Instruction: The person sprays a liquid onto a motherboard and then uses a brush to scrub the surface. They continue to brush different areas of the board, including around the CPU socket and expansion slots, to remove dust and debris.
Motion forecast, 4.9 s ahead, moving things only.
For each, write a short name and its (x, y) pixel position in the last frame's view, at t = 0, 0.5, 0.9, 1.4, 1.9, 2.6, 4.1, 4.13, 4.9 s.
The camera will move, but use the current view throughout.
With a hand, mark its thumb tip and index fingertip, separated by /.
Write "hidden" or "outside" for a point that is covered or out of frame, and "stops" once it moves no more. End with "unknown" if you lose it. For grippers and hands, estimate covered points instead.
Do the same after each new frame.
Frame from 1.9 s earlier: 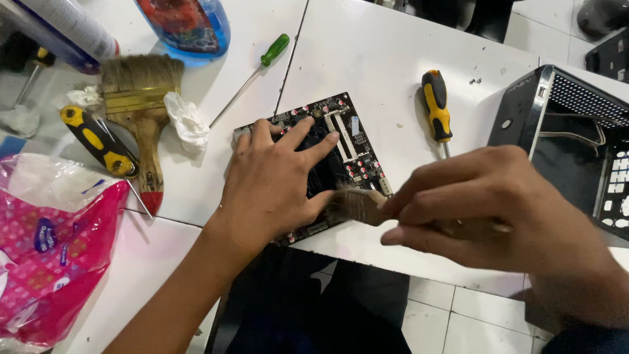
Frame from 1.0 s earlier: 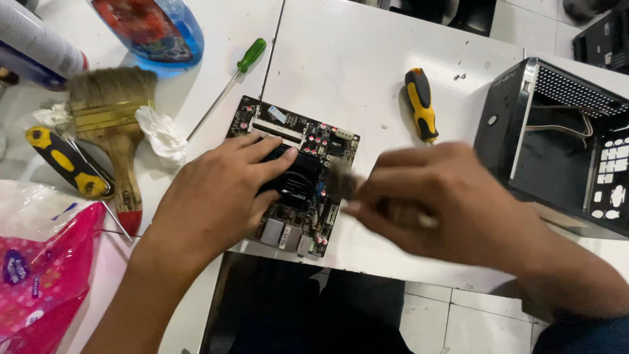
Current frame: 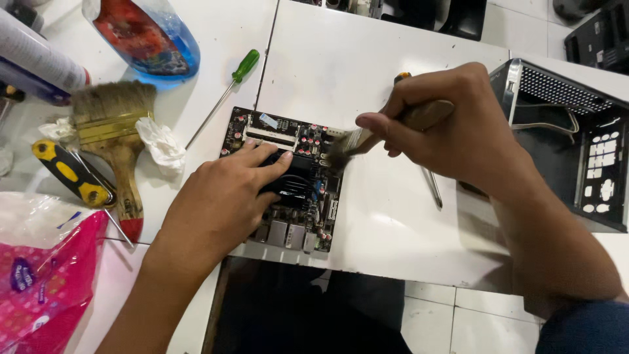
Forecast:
black motherboard: (282, 181) (281, 181) (284, 181) (281, 181) (281, 181) (282, 178) (287, 184) (289, 186) (303, 204)
small wooden-handled paintbrush: (385, 131) (373, 176) (377, 132) (383, 205) (379, 235) (378, 199) (428, 89) (429, 92) (405, 123)
left hand: (272, 196)/(290, 158) (271, 196)/(290, 158) (270, 196)/(290, 160) (270, 197)/(290, 158) (272, 196)/(290, 157) (272, 195)/(289, 155) (270, 194)/(296, 162) (267, 195)/(297, 166) (312, 242)/(311, 156)
right hand: (356, 126)/(378, 136) (346, 191)/(361, 193) (359, 131)/(372, 134) (351, 232)/(365, 224) (343, 259)/(368, 257) (347, 216)/(365, 215) (395, 83)/(422, 89) (397, 88)/(422, 94) (384, 133)/(401, 120)

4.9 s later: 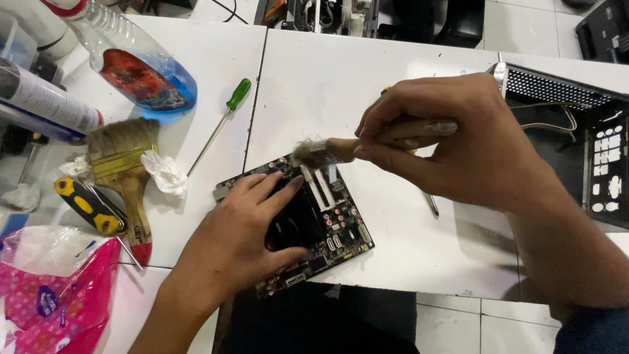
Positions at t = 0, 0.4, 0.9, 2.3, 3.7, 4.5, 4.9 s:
black motherboard: (295, 222) (297, 221) (299, 234) (282, 234) stops
small wooden-handled paintbrush: (369, 145) (380, 140) (379, 135) (363, 241) (357, 206) (373, 180) (362, 170)
left hand: (306, 258)/(300, 175) (315, 245)/(293, 184) (320, 248)/(306, 201) (264, 259)/(299, 217) (268, 245)/(300, 214) (260, 248)/(301, 213) (267, 253)/(300, 213)
right hand: (351, 155)/(364, 143) (360, 145)/(376, 137) (366, 143)/(380, 134) (335, 276)/(369, 257) (329, 219)/(354, 217) (337, 200)/(372, 192) (335, 189)/(361, 189)

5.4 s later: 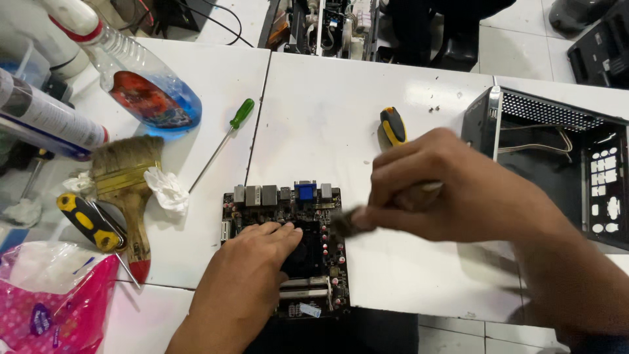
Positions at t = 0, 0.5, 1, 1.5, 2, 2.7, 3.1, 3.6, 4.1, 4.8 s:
black motherboard: (284, 253) (286, 253) (285, 253) (285, 252) (283, 250) (271, 245) stops
small wooden-handled paintbrush: (383, 208) (356, 209) (385, 176) (368, 213) (396, 162) (419, 137) (403, 173) (404, 261) (406, 199) (438, 241)
left hand: (274, 276)/(301, 231) (264, 267)/(303, 229) (262, 272)/(302, 232) (264, 274)/(300, 232) (269, 274)/(299, 230) (255, 269)/(284, 224) (253, 265)/(285, 220) (265, 265)/(282, 225) (262, 264)/(283, 224) (260, 266)/(283, 220)
right hand: (364, 225)/(375, 224) (322, 231)/(360, 223) (353, 189)/(375, 184) (329, 233)/(371, 226) (367, 170)/(384, 168) (442, 146)/(449, 127) (416, 184)/(397, 167) (425, 268)/(407, 267) (419, 210)/(397, 189) (450, 256)/(431, 226)

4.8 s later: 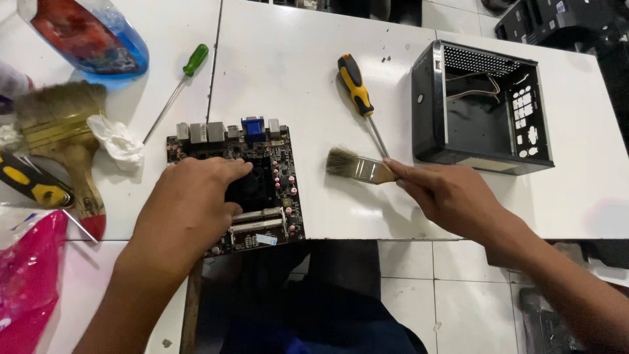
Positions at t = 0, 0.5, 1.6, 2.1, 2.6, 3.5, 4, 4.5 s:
black motherboard: (236, 187) (234, 186) (211, 212) (194, 203) (188, 199) (212, 190) (220, 183) (223, 189)
small wooden-handled paintbrush: (393, 173) (404, 186) (347, 176) (325, 98) (346, 191) (367, 117) hidden hidden
left hand: (228, 210)/(248, 164) (230, 211)/(247, 165) (184, 222)/(225, 203) (171, 217)/(207, 178) (157, 211)/(203, 177) (205, 208)/(211, 149) (257, 200)/(187, 161) (237, 233)/(224, 169)
right hand: (404, 185)/(387, 161) (416, 202)/(403, 174) (353, 184)/(332, 172) (331, 104)/(312, 95) (364, 198)/(336, 191) (398, 125)/(410, 108) unknown

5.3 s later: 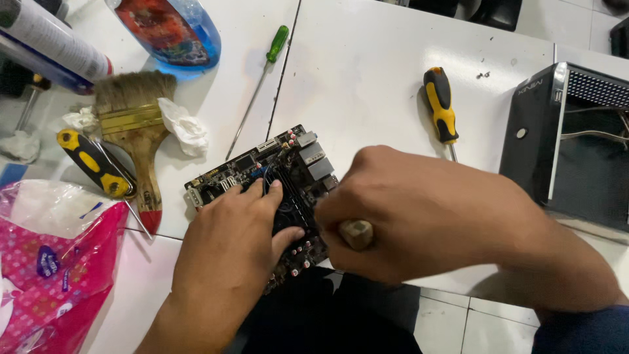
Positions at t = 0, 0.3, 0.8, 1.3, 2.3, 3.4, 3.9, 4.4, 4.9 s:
black motherboard: (272, 208) (276, 212) (275, 215) (277, 214) (272, 215) (276, 219) (313, 203) (316, 193) (314, 191)
small wooden-handled paintbrush: (352, 232) (347, 248) (356, 250) (322, 183) (324, 150) (307, 187) (362, 156) (386, 160) (370, 186)
left hand: (300, 234)/(279, 186) (299, 234)/(278, 187) (292, 245)/(280, 197) (285, 249)/(279, 206) (266, 250)/(271, 218) (286, 264)/(265, 215) (317, 239)/(313, 181) (324, 229)/(317, 171) (324, 228)/(317, 169)
right hand: (319, 230)/(359, 242) (319, 254)/(358, 259) (319, 255)/(353, 261) (306, 180)/(325, 188) (302, 157)/(312, 158) (285, 200)/(341, 209) (335, 158)/(387, 177) (346, 168)/(395, 189) (343, 200)/(395, 212)

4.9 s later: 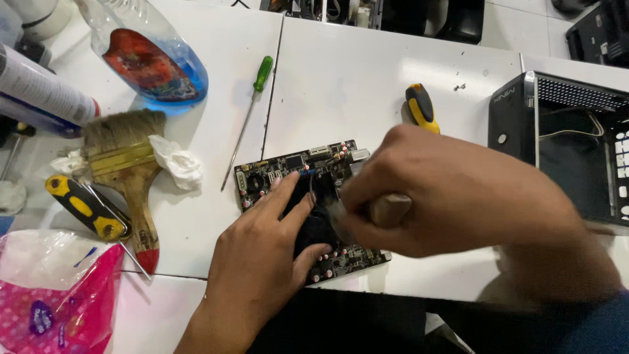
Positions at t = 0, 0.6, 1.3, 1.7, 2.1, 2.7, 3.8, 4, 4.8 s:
small wooden-handled paintbrush: (369, 211) (378, 185) (357, 185) (391, 187) (408, 104) (424, 159) (417, 160) (411, 115) (428, 135)
right hand: (344, 227)/(395, 235) (345, 201)/(382, 225) (341, 183)/(383, 205) (365, 189)/(391, 203) (379, 97)/(397, 114) (399, 157)/(420, 169) (394, 165)/(457, 171) (399, 126)/(442, 146) (405, 151)/(440, 169)

